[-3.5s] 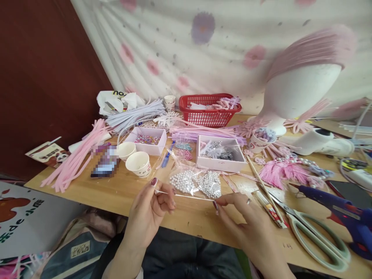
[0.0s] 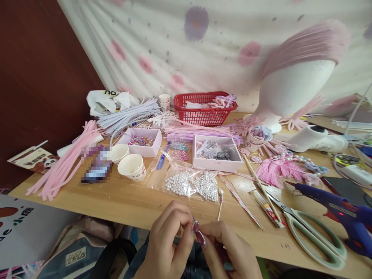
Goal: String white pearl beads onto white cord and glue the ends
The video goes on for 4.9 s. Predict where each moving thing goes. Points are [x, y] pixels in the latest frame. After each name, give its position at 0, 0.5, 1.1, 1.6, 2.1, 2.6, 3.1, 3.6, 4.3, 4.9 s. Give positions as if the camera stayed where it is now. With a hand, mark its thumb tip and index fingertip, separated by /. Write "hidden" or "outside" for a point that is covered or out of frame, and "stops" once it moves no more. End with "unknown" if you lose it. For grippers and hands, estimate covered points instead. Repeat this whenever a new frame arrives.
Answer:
white cord with strung beads: [219, 217] [220, 216] [216, 213] [210, 210] [211, 212] [213, 211] [211, 212] stops
left hand: [186, 222]/[193, 233] [185, 219]/[190, 233] [175, 196]/[183, 194] [173, 183]/[176, 175] [182, 183]/[176, 179] [167, 183]/[168, 180] [147, 182]/[152, 173] [159, 180]/[159, 171] [163, 180]/[160, 186] [168, 195]/[160, 188]

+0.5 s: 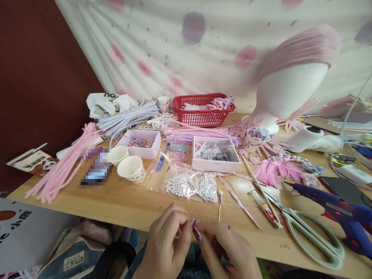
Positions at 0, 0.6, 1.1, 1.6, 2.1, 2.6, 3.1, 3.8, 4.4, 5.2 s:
white cord with strung beads: [219, 217] [215, 214] [209, 211] [210, 213] [212, 212] [211, 213] [210, 211] [210, 213] stops
clear bag of white pearls: [176, 184] [176, 184] [176, 184] [182, 181] [177, 183] [177, 183] [178, 183] [181, 184] [183, 185] [186, 184]
left hand: [184, 220]/[190, 234] [175, 197]/[182, 195] [172, 184]/[175, 176] [181, 184]/[175, 180] [166, 184]/[167, 182] [146, 184]/[151, 175] [159, 181]/[159, 172] [162, 181]/[160, 188] [167, 196]/[159, 190] [167, 197]/[169, 192]
right hand: [199, 233]/[193, 236] [202, 216]/[197, 216] [196, 209]/[189, 209] [195, 210]/[188, 210] [196, 211]/[189, 211] [195, 211]/[190, 212] [194, 212]/[189, 213] [195, 214]/[188, 217] stops

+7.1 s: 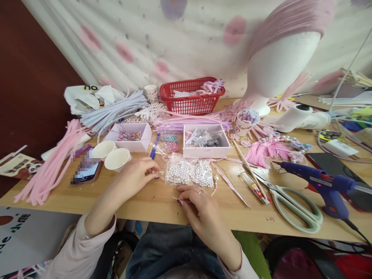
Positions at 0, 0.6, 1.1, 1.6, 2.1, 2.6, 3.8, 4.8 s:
white cord with strung beads: [201, 198] [201, 198] [211, 175] [209, 157] [197, 158] [204, 162] [204, 180] [206, 180]
left hand: [157, 172]/[159, 174] [154, 170]/[158, 171] [206, 192]/[215, 179] [206, 184]/[207, 176] [205, 184]/[206, 186] [209, 178]/[207, 180] [195, 162]/[195, 163] [206, 178]/[212, 176]
right hand: [183, 200]/[178, 203] [184, 201]/[178, 204] [208, 162]/[208, 166] [200, 133]/[203, 135] [195, 129]/[197, 133] [207, 146]/[203, 148] [213, 189]/[216, 193] [212, 179]/[205, 184]

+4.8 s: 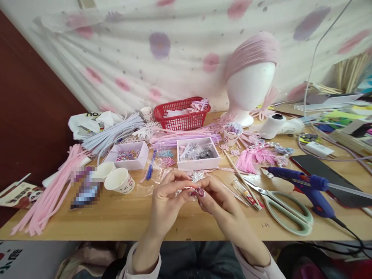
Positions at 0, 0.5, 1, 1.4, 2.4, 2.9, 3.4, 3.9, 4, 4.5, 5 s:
white cord with strung beads: [195, 191] [197, 187] [223, 178] [224, 178] [222, 174] [213, 176] [208, 185] [202, 200] [201, 199] [205, 200] [186, 191]
left hand: [195, 188]/[199, 187] [179, 177]/[180, 180] [141, 161]/[145, 162] [146, 162]/[150, 163] [205, 194]/[214, 185] [214, 200]/[224, 201] [215, 205]/[212, 211] [201, 193]/[205, 195] [201, 190]/[204, 193] [203, 192]/[202, 195] [154, 168]/[154, 169]
right hand: [199, 189]/[194, 194] [202, 183]/[204, 195] [230, 167]/[229, 172] [229, 166]/[232, 173] [224, 147]/[239, 158] [207, 132]/[218, 141] [202, 141]/[206, 145] [203, 200]/[198, 197] [202, 198]/[197, 195] [203, 198]/[200, 201] [215, 201]/[216, 208]

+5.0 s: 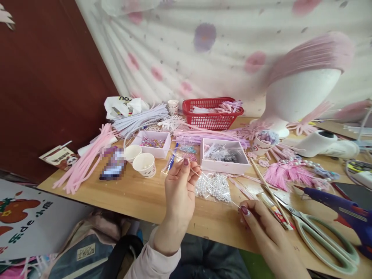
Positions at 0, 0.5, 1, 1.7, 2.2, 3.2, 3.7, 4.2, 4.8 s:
white cord with strung beads: [215, 190] [214, 188] [218, 192] [221, 200] [233, 204] [237, 201] [236, 195] stops
left hand: [193, 160]/[188, 161] [186, 158]/[183, 161] [218, 185]/[214, 183] [222, 197]/[215, 197] [172, 159]/[167, 154] [186, 182]/[189, 180] [187, 180]/[187, 182] [188, 178]/[187, 178] [196, 171]/[195, 186]
right hand: [242, 208]/[240, 216] [245, 205]/[244, 214] [222, 192]/[213, 183] [221, 197]/[214, 201] [235, 186]/[232, 190] [237, 188]/[234, 190] [232, 190]/[228, 193] stops

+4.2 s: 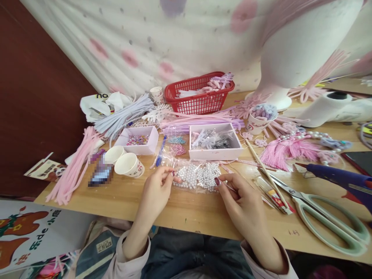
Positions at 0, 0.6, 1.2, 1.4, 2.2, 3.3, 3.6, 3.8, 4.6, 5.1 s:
white cord with strung beads: [226, 184] [227, 185] [230, 203] [228, 203] [227, 207] [222, 207] [208, 211] [209, 216] [209, 226] [212, 227]
white pearl bead: hidden hidden hidden hidden hidden [163, 169] [173, 192] [176, 194] [175, 202] [181, 206]
left hand: [174, 173]/[175, 173] [181, 165]/[180, 182] [148, 166]/[150, 168] [145, 179]/[150, 174] [166, 181]/[177, 181] [162, 173]/[165, 167] [173, 191]/[177, 190] [174, 193]/[178, 193] [180, 206]/[176, 203] [187, 213]/[179, 206]
right hand: [220, 181]/[217, 185] [221, 181]/[218, 185] [233, 179]/[232, 179] [230, 179]/[230, 179] [246, 175]/[248, 180] [220, 189]/[219, 191] [194, 208]/[186, 202] [193, 211]/[185, 206] [192, 217]/[183, 217] [192, 216]/[185, 218]

